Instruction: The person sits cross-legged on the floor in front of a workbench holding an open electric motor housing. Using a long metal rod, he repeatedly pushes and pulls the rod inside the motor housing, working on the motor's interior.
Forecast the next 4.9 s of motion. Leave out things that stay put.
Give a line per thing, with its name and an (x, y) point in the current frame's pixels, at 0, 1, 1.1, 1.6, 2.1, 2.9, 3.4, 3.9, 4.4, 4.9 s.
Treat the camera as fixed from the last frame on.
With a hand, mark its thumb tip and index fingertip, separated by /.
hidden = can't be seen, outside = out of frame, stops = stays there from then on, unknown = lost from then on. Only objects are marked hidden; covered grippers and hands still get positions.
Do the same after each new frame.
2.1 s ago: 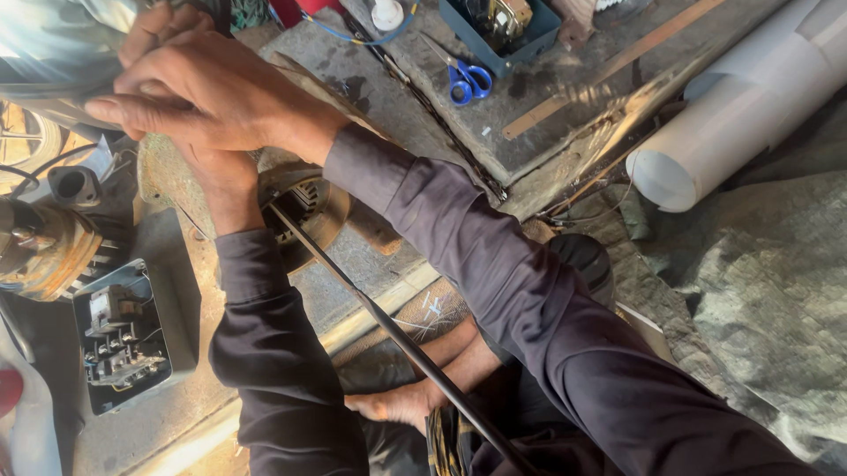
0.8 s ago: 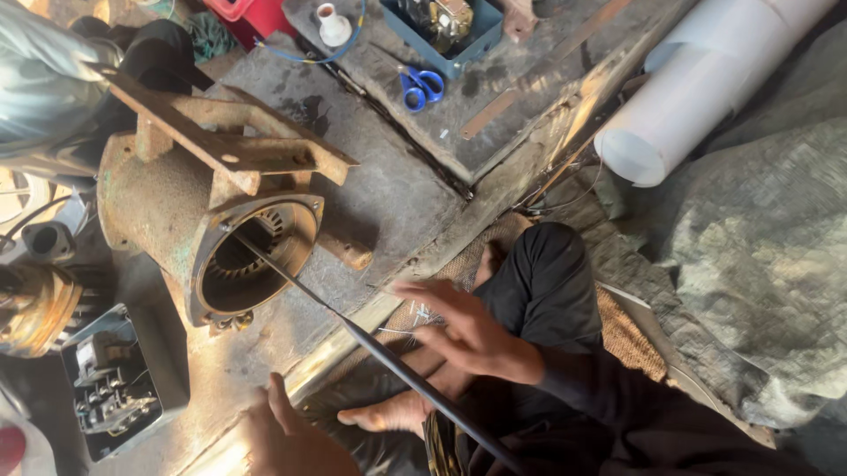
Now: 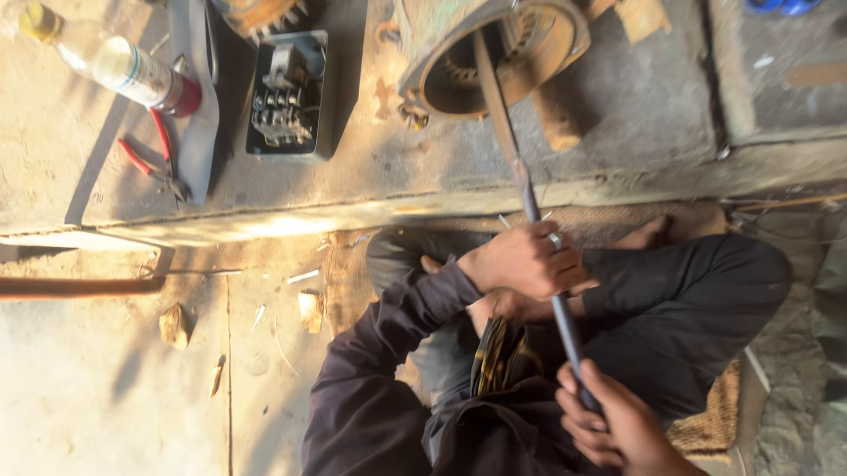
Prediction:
long metal rod with flat file tip: (541, 241) (514, 144) (513, 152) (517, 143) (517, 169) (517, 161) (518, 166) (515, 164) (519, 163) (525, 159)
left hand: (593, 281)/(567, 270) (548, 163)/(536, 162) (561, 167)/(546, 168) (557, 155)/(552, 138) (434, 268)/(446, 246) (484, 277)/(500, 249) (511, 173)/(533, 154) (520, 203)/(541, 180) (572, 183)/(543, 187) (579, 182)/(540, 193)
right hand: (593, 366)/(575, 393) (548, 243)/(539, 268) (550, 260)/(535, 284) (575, 246)/(546, 260) (563, 289)/(533, 298) (565, 293)/(538, 303) (566, 282)/(536, 296) (559, 282)/(535, 296) (569, 287)/(551, 310) (574, 293)/(561, 315)

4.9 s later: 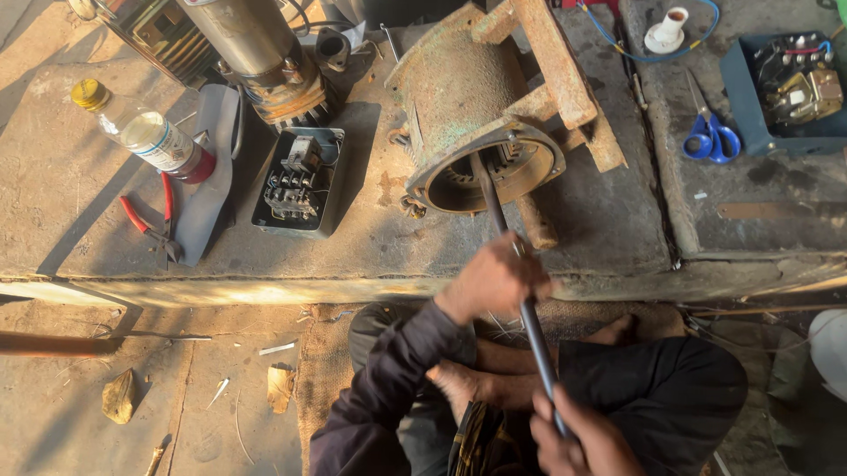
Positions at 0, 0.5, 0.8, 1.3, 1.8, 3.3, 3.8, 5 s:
long metal rod with flat file tip: (511, 257) (503, 241) (525, 294) (525, 266) (550, 326) (495, 232) (504, 276) (576, 351)
left hand: (558, 281)/(524, 287) (549, 264)/(526, 266) (572, 327)/(548, 322) (570, 297)/(551, 290) (599, 373)/(592, 355) (534, 243)/(515, 245) (547, 307)/(523, 308) (638, 407)/(614, 391)
right hand: (555, 386)/(543, 408) (547, 360)/(539, 385) unknown

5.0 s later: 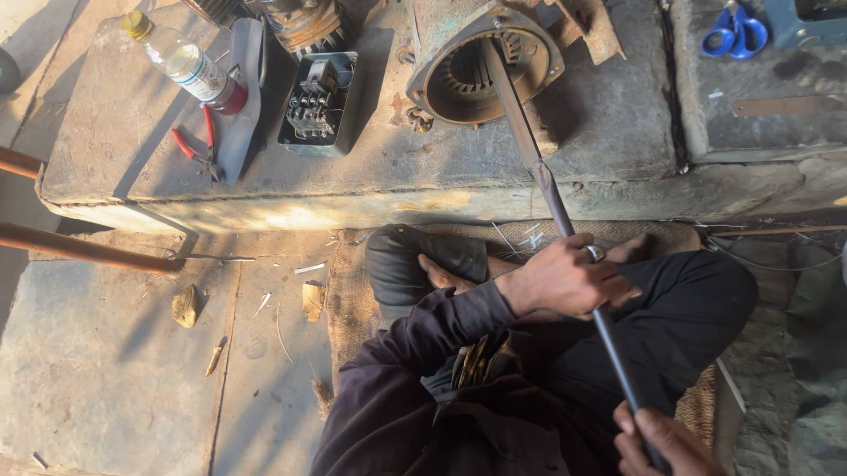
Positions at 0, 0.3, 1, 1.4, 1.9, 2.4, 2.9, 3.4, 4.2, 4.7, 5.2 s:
long metal rod with flat file tip: (574, 254) (527, 207) (496, 144) (510, 194) (525, 190) (523, 191) (524, 169) (543, 203) (534, 199) (547, 244) (534, 197)
left hand: (626, 296)/(605, 285) (572, 230)/(553, 226) (537, 160)/(523, 163) (549, 210)/(531, 216) (568, 201)/(547, 213) (565, 211)/(553, 210) (576, 181)/(550, 189) (604, 229)/(585, 221) (582, 226)/(557, 224) (599, 277)/(568, 269) (580, 224)/(554, 220)
right hand: (648, 408)/(627, 426) (564, 326)/(548, 345) (525, 253)/(514, 276) (543, 323)/(529, 347) (567, 320)/(555, 341) (567, 323)/(553, 341) (588, 313)/(562, 326) (616, 359)/(590, 377) (585, 329)/(566, 353) (592, 381)/(585, 380) (584, 318)/(571, 348)

